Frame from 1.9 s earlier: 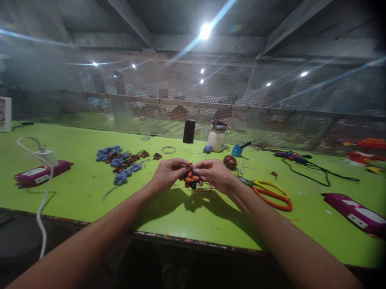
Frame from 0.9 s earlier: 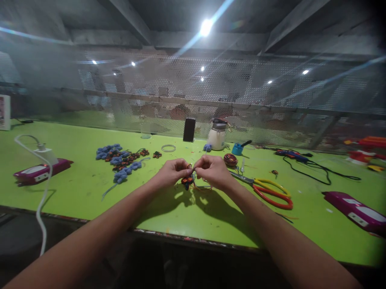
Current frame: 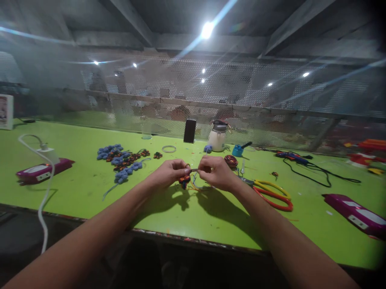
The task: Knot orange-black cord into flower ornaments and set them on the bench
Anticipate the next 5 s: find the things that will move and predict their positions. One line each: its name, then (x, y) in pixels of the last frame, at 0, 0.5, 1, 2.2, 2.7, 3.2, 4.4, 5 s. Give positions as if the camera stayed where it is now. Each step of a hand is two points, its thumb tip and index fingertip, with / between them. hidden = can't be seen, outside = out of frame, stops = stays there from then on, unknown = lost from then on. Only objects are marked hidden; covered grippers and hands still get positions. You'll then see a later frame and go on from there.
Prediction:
orange-black cord flower ornament: (185, 178) (188, 177) (189, 175) (187, 179) (189, 182) (191, 181) (193, 183) (194, 178)
left hand: (194, 171)/(189, 171) (192, 168)/(186, 169) (189, 161)/(182, 164) (189, 177)/(192, 166) (193, 180)/(189, 176) (193, 179)/(194, 174) (193, 180)/(196, 176) (192, 176)/(193, 173)
right hand: (199, 171)/(200, 175) (202, 181)/(204, 185) (205, 184)/(208, 187) (206, 164)/(207, 170) (205, 163)/(208, 169) (207, 152)/(202, 153) (200, 168)/(203, 168) (191, 176)/(196, 176)

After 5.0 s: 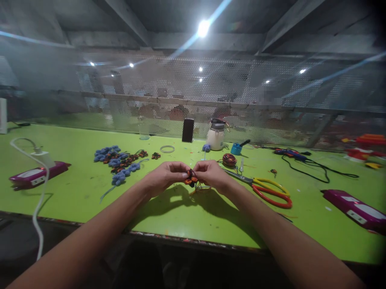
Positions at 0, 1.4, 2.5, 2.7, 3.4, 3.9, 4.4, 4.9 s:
orange-black cord flower ornament: (192, 178) (196, 184) (167, 156) (163, 154) (166, 163) (165, 168) (170, 176) (164, 167)
left hand: (190, 176)/(191, 173) (195, 189)/(198, 185) (162, 155)/(164, 149) (157, 153)/(159, 148) (165, 149)/(173, 153) (164, 144)/(182, 151) (171, 150)/(188, 164) (164, 146)/(178, 154)
right hand: (189, 176)/(194, 176) (193, 163)/(195, 168) (190, 165)/(185, 173) (192, 169)/(189, 175) (181, 198)/(184, 207) (174, 171)/(182, 179) (164, 146)/(167, 147) (174, 158)/(181, 167)

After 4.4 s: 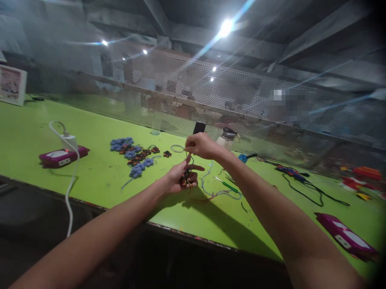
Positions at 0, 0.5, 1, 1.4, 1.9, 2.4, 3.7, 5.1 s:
orange-black cord flower ornament: (188, 178) (182, 169) (181, 167) (177, 165) (185, 172) (191, 176) (197, 170) (195, 169)
left hand: (190, 154)/(204, 170) (187, 151)/(200, 161) (184, 153)/(196, 153) (180, 151)/(191, 148) (188, 152)/(204, 153) (191, 151)/(209, 153) (203, 166)/(204, 173) (198, 168)/(198, 171)
right hand: (185, 150)/(187, 151) (191, 161)/(194, 170) (188, 176)/(189, 187) (183, 192)/(192, 203) (192, 176)/(188, 178) (191, 175)/(193, 182) (202, 171)/(203, 177) (197, 178)/(194, 180)

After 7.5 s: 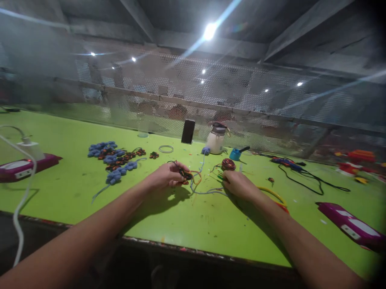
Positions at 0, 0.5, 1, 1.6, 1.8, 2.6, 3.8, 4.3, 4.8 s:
green-handled hook tool: (221, 178) (204, 185) (205, 183) (204, 183) (205, 183) (210, 182) stops
right hand: (227, 179)/(226, 181) (209, 191)/(205, 191) (209, 187)/(203, 185) (208, 187)/(203, 188) (208, 188)/(204, 187) (212, 187)/(205, 183) stops

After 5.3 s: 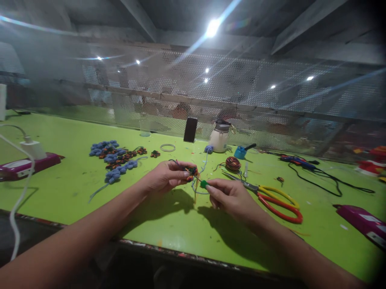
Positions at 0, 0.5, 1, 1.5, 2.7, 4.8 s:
orange-black cord flower ornament: (191, 173) (194, 176) (194, 179) (201, 186) (188, 175) (178, 172)
green-handled hook tool: (204, 185) (196, 188) (197, 198) (205, 210) (195, 189) hidden
left hand: (192, 176)/(195, 166) (194, 176)/(197, 170) (195, 177)/(198, 172) (205, 186)/(206, 189) (187, 177)/(195, 169) (183, 170)/(189, 170)
right hand: (206, 187)/(205, 195) (193, 190)/(195, 204) (200, 188)/(197, 183) (190, 172)/(192, 174) (193, 198)/(197, 209) outside

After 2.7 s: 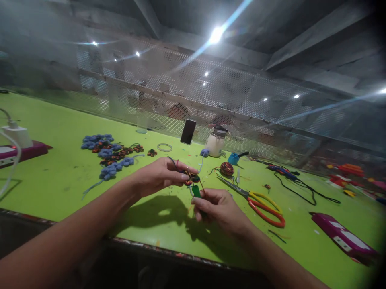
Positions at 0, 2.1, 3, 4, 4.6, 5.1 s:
orange-black cord flower ornament: (191, 178) (178, 173) (180, 171) (184, 175) (176, 169) (165, 164)
green-handled hook tool: (196, 192) hidden (193, 174) (195, 174) (197, 175) (211, 172)
left hand: (191, 180)/(197, 173) (184, 172)/(189, 173) (183, 158)/(187, 169) (188, 171)/(185, 172) (181, 164)/(177, 167) (172, 163)/(170, 162)
right hand: (194, 200)/(196, 211) outside (181, 181)/(185, 188) (187, 185)/(190, 188) (186, 180)/(187, 186) (201, 184)/(196, 188)

